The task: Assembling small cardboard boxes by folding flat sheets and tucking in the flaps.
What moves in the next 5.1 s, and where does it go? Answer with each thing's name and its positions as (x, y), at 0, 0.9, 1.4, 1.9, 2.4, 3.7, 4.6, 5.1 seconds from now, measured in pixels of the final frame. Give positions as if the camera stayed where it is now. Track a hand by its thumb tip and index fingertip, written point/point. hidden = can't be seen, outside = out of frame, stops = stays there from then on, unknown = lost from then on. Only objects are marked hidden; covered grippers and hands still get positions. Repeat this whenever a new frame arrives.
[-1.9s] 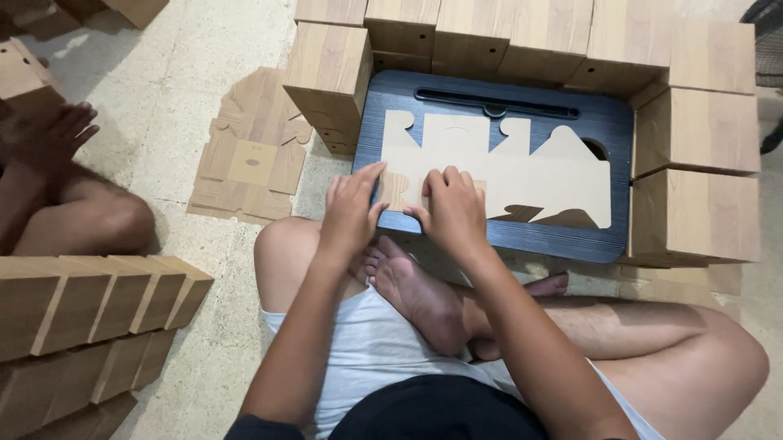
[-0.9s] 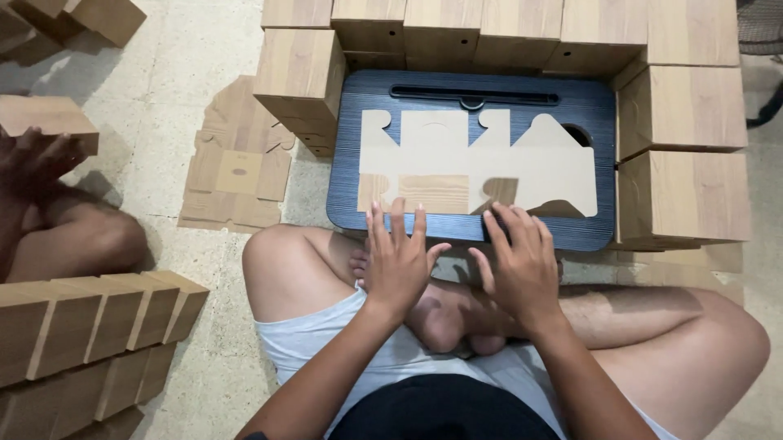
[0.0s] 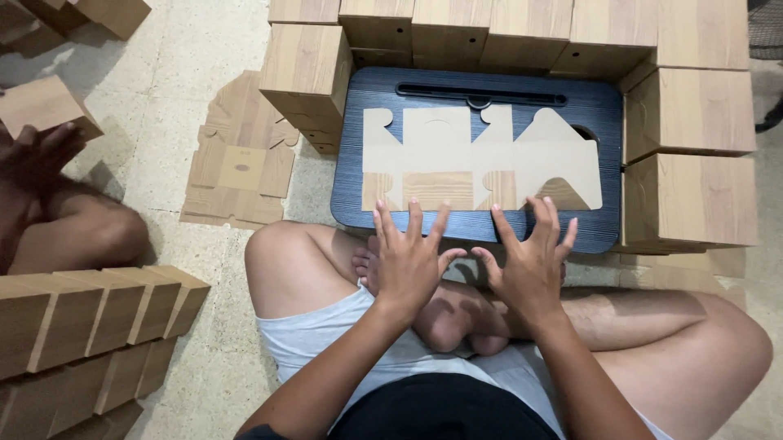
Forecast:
die-cut cardboard box blank with wood-grain outside: (480, 164) (481, 165) (483, 170) (483, 170) (483, 172) (452, 220) (444, 206) (440, 189)
left hand: (460, 252)/(442, 204) (463, 254)/(451, 209) (455, 255)/(450, 210) (455, 253)/(449, 211) (454, 258)/(451, 213) (442, 287)/(437, 249) (493, 263)/(473, 204) (490, 253)/(482, 200)
right hand: (476, 248)/(493, 209) (481, 242)/(494, 210) (488, 245)/(494, 220) (485, 244)/(494, 220) (486, 248)/(495, 222) (536, 230)/(540, 219) (545, 251)/(549, 231) (537, 264)/(530, 222)

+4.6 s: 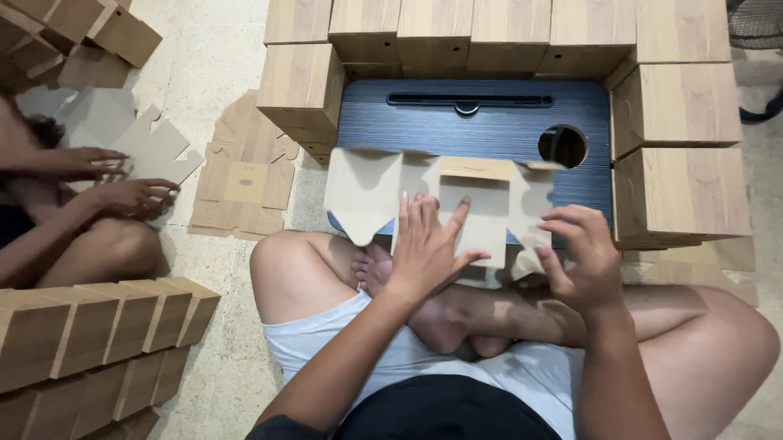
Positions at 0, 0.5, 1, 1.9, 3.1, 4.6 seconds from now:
die-cut cardboard box blank with wood-grain outside: (438, 205) (434, 189) (438, 187) (437, 190) (438, 192) (452, 187)
left hand: (488, 259)/(467, 202) (486, 250)/(475, 198) (510, 263)/(505, 216) (519, 261)/(510, 219) (504, 255)/(505, 213) (466, 211)/(450, 174)
right hand: (536, 244)/(540, 224) (535, 260)/(525, 218) (519, 214)/(555, 179) (539, 213)/(564, 186) (534, 234)/(523, 227) (493, 214)/(541, 171)

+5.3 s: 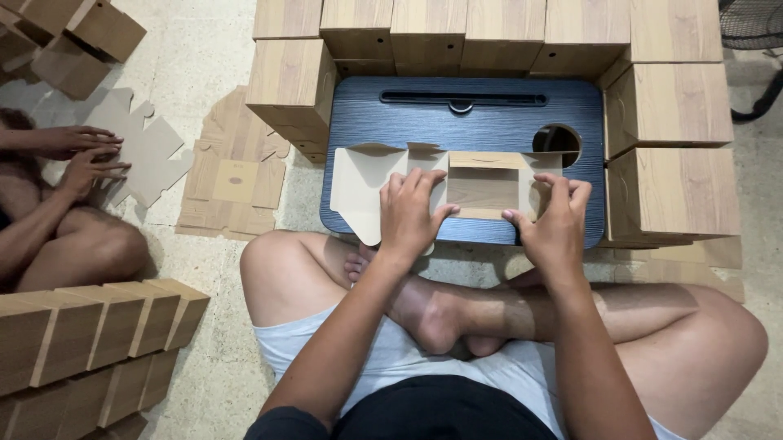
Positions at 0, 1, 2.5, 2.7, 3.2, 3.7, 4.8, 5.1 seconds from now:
left hand: (455, 212)/(443, 175) (454, 202)/(442, 178) (396, 222)/(402, 199) (392, 217)/(403, 197) (415, 211)/(398, 169) stops
right hand: (505, 217)/(540, 180) (501, 213)/(536, 185) (441, 254)/(448, 208) (435, 241)/(451, 211) (429, 213)/(459, 194) (438, 213)/(460, 192) (434, 214)/(458, 197) (443, 214)/(458, 198)

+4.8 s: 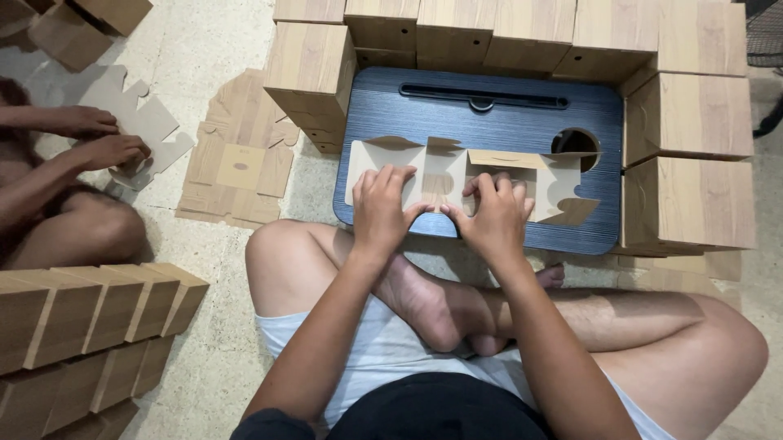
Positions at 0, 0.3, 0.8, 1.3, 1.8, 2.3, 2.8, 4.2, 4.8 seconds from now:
left hand: (429, 211)/(413, 171) (428, 212)/(413, 171) (425, 214)/(416, 174) (377, 199)/(382, 193) (356, 195)/(373, 179) (376, 206)/(373, 178) (367, 202)/(372, 179) (376, 204)/(371, 179) (367, 203)/(369, 183)
right hand: (446, 213)/(471, 197) (455, 213)/(471, 198) (469, 210)/(472, 204) (420, 250)/(416, 245) (391, 219)/(411, 204) (392, 209)/(412, 189) (400, 209)/(411, 188) (392, 214)/(414, 185) (401, 209)/(412, 189)

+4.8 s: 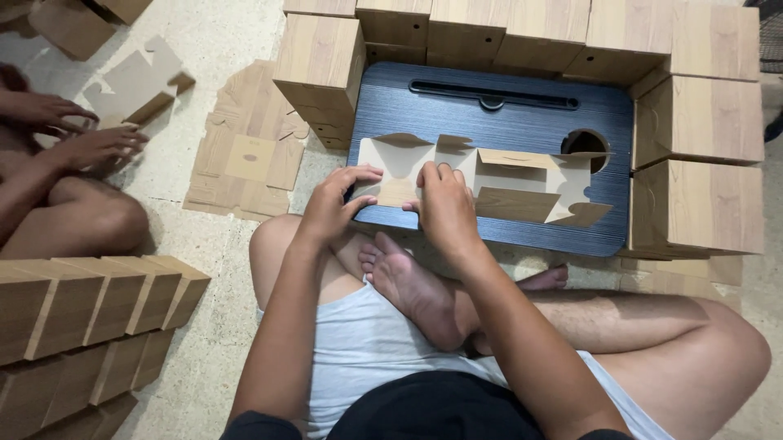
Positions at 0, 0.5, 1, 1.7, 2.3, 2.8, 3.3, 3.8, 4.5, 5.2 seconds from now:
left hand: (377, 198)/(379, 178) (366, 195)/(382, 183) (356, 184)/(382, 183) (496, 210)/(503, 180) (498, 208)/(508, 202) (496, 210)/(508, 204) (501, 210)/(510, 206) (500, 212)/(509, 207) (497, 212)/(504, 210) (502, 208)/(497, 206)
right hand: (410, 205)/(422, 185) (422, 209)/(420, 194) (524, 244)/(521, 229) (594, 225)/(607, 201) (574, 222)/(573, 224) (553, 222)/(556, 227) (543, 215)/(544, 216) (539, 210)/(536, 220) (530, 211)/(532, 217) (526, 209)/(527, 214)

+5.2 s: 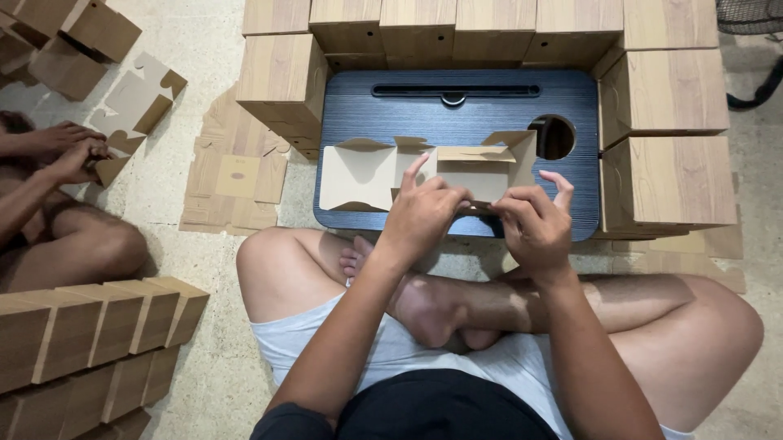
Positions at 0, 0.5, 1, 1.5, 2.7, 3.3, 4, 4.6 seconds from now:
left hand: (469, 201)/(467, 199) (472, 205)/(469, 202) (473, 207)/(469, 203) (458, 210)/(455, 208) (384, 213)/(376, 167) (411, 211)/(413, 205) (432, 205)/(434, 203) (448, 203)/(446, 201)
right hand: (493, 199)/(492, 204) (494, 194)/(491, 206) (485, 199)/(485, 211) (498, 205)/(495, 210) (491, 205)/(486, 215) (511, 202)/(502, 204) (520, 199)/(504, 209) (525, 199)/(503, 210)

